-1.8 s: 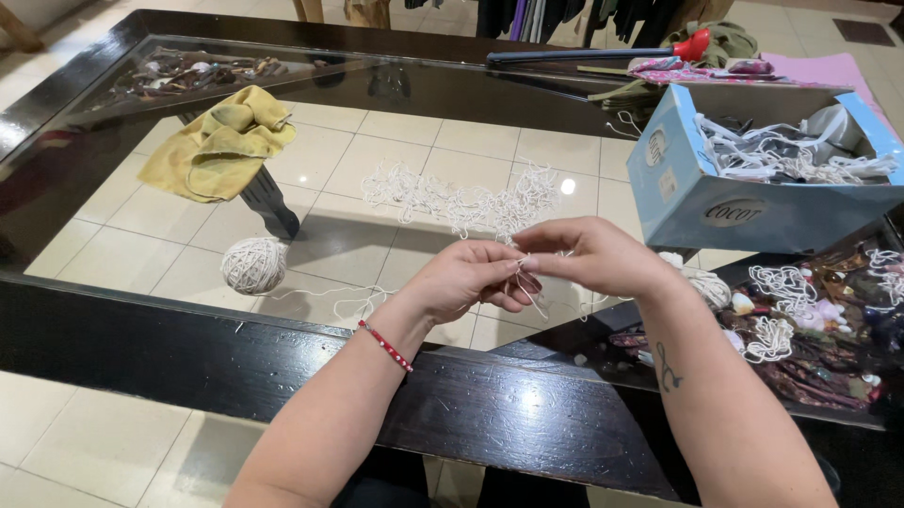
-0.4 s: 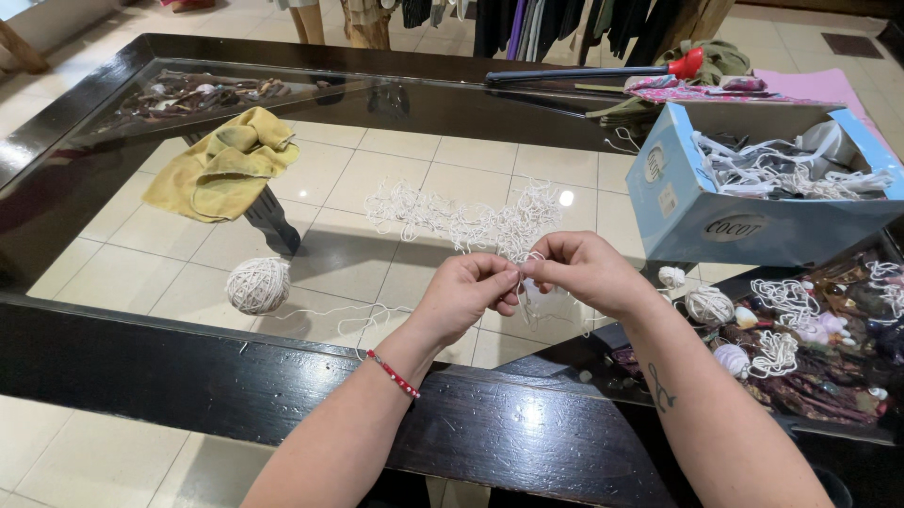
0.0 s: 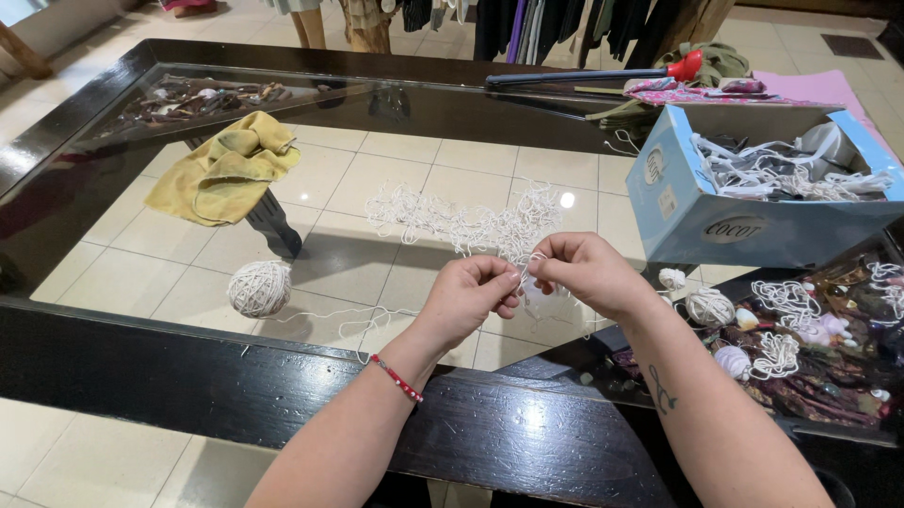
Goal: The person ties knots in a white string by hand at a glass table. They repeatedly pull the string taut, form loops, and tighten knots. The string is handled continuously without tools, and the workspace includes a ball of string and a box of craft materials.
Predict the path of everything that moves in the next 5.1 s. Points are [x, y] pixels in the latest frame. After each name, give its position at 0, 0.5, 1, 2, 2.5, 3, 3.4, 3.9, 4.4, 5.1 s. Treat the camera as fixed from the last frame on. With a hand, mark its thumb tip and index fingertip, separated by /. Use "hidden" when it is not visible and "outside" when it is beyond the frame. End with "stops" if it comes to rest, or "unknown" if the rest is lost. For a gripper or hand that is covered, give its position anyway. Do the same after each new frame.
white string strand: [524, 274] [530, 273] [526, 272] [526, 271] [522, 272] [526, 275] [530, 278] [523, 264] [476, 270] [484, 256]
left hand: [517, 276]/[521, 279] [511, 270]/[517, 276] [515, 276]/[521, 276] [516, 275]/[519, 266] [512, 267]/[519, 268] [507, 263]/[517, 269] [527, 272]/[527, 281] [483, 245]/[497, 243] [405, 234]/[418, 238] [480, 245]/[491, 246]
right hand: [527, 268]/[531, 274] [549, 280]/[553, 286] [529, 269]/[526, 269] [530, 267]/[528, 272] [535, 283]/[531, 281] [564, 237]/[553, 240] [550, 239]/[519, 230] [592, 253]/[559, 218] [739, 177]/[700, 122] [490, 272]/[492, 260]

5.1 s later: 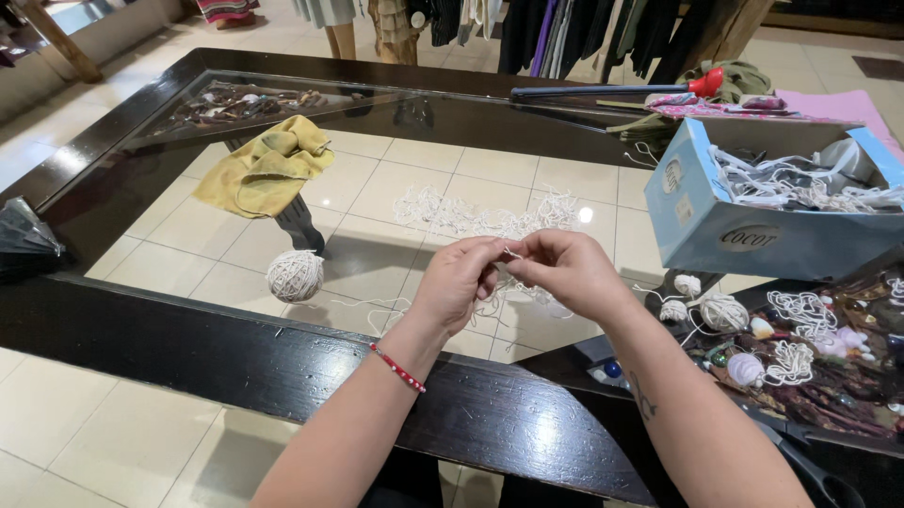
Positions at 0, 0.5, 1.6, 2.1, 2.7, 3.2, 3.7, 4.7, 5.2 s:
white string strand: [506, 254] [515, 260] [530, 242] [531, 258] [552, 203] [457, 274] [506, 267] [486, 321] [458, 299]
left hand: [503, 243]/[513, 245] [496, 241]/[510, 237] [502, 240]/[514, 238] [478, 227]/[490, 230] [431, 214]/[449, 220] [448, 230]/[464, 237] [464, 264]/[480, 275] [474, 319]/[473, 337] [285, 359]/[286, 379]
right hand: [511, 270]/[513, 259] [527, 256]/[525, 260] [576, 211]/[571, 215] [663, 201]/[635, 202] [826, 139]/[833, 143] [603, 209]/[606, 189] [544, 249]/[529, 256] [468, 338]/[447, 303] [640, 244]/[625, 266]

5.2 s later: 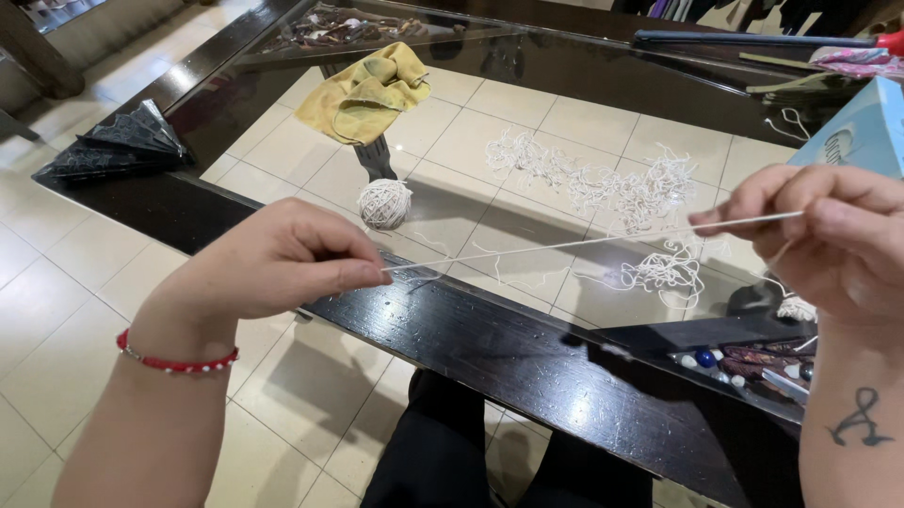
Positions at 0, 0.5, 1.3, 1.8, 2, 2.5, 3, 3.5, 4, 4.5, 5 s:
white string strand: [565, 246] [582, 282] [563, 290] [514, 306] [503, 302] [471, 295] [478, 249] [606, 237] [612, 237] [617, 245] [620, 250]
ball of white string: [384, 203] [393, 201] [338, 184] stops
left hand: [380, 276]/[376, 297] [415, 225]/[397, 164] [560, 288]/[564, 289] [495, 320]/[496, 261] [505, 318]/[528, 277] [463, 284]/[471, 284] [465, 246]/[471, 242] [604, 242]/[607, 235] [606, 242]/[607, 243] [609, 249]/[613, 252] [613, 262]/[620, 257]
right hand: [803, 216]/[775, 239] [689, 269]/[681, 280] [568, 285]/[572, 300] [537, 302]/[539, 299] [504, 303]/[509, 305] [501, 263]/[508, 265] [503, 238]/[509, 247] [617, 231]/[612, 240] [616, 242]/[630, 214] [610, 254]/[605, 232] [617, 259]/[609, 229]

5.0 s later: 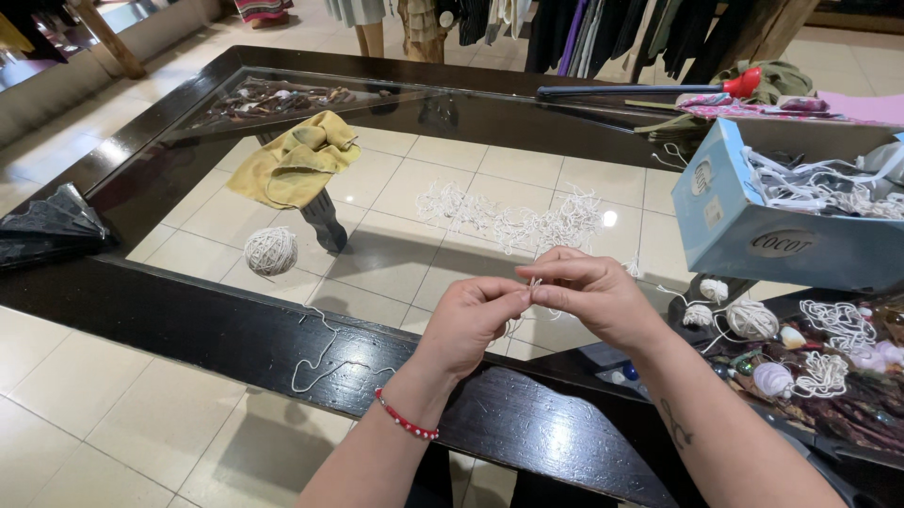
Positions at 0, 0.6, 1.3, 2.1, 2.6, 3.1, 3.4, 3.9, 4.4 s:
left hand: [528, 298]/[535, 292] [530, 305]/[539, 297] [516, 293]/[525, 290] [521, 268]/[525, 262] [533, 305]/[540, 302] [537, 301]/[537, 296] [525, 289]/[535, 283] [523, 294]/[540, 289] [537, 292]/[545, 288]
right hand: [531, 295]/[520, 269] [530, 308]/[518, 283] [530, 297]/[526, 298] [539, 281]/[539, 283] [540, 287]/[539, 287] [543, 293]/[546, 297] [540, 288]/[543, 299] [541, 287]/[538, 287] [543, 282]/[546, 285]

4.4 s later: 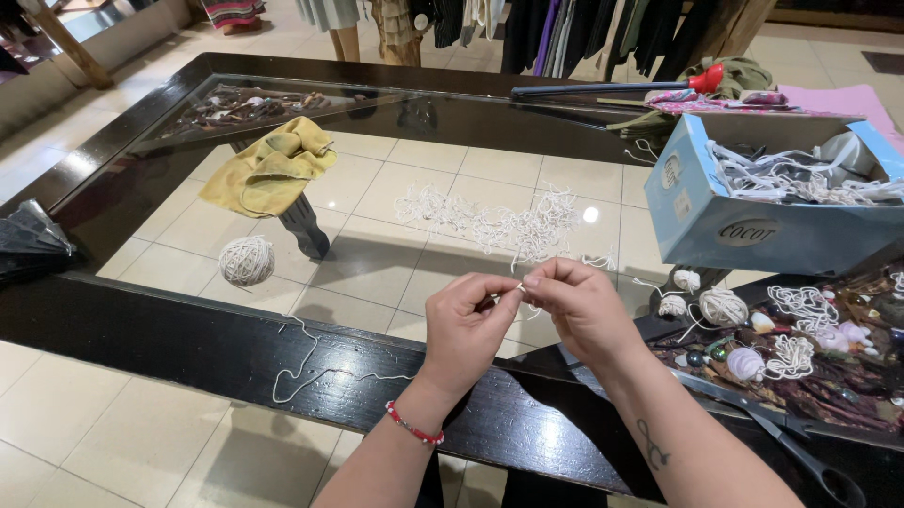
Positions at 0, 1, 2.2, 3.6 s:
right hand: [522, 280]/[525, 283] [528, 275]/[525, 283] [554, 265]/[547, 284] [510, 298]/[505, 286]

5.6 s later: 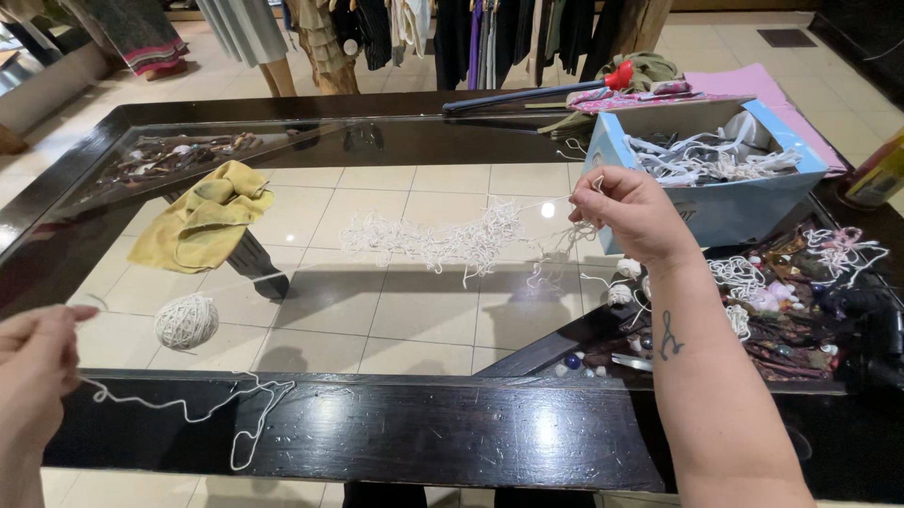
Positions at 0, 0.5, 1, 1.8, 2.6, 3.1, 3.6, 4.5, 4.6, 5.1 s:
white string strand: [339, 275] [488, 264] [483, 211] [385, 276] [314, 278] [196, 228] [212, 262] [224, 269] [269, 283] [507, 271]
tangled clump of white string: [480, 240] [480, 240] [480, 240] [480, 240] [480, 240] [480, 240] [450, 237] [482, 197] [476, 199] [459, 206]
left hand: [71, 312]/[98, 315] [494, 283]/[485, 233] [375, 222]/[386, 237] [322, 266]/[326, 291] [215, 263]/[230, 281] outside/[2, 273] [78, 262]/[109, 279] [64, 295]/[86, 311] [104, 308]/[126, 323] [483, 300]/[467, 252]
right hand: [574, 194]/[576, 204] [493, 250]/[486, 248] [620, 150]/[604, 155] [435, 284]/[424, 257] [527, 53]/[516, 53] [485, 193]/[488, 198] [592, 20]/[567, 25] [572, 151]/[568, 150] [573, 154]/[573, 162] [528, 188]/[519, 179]

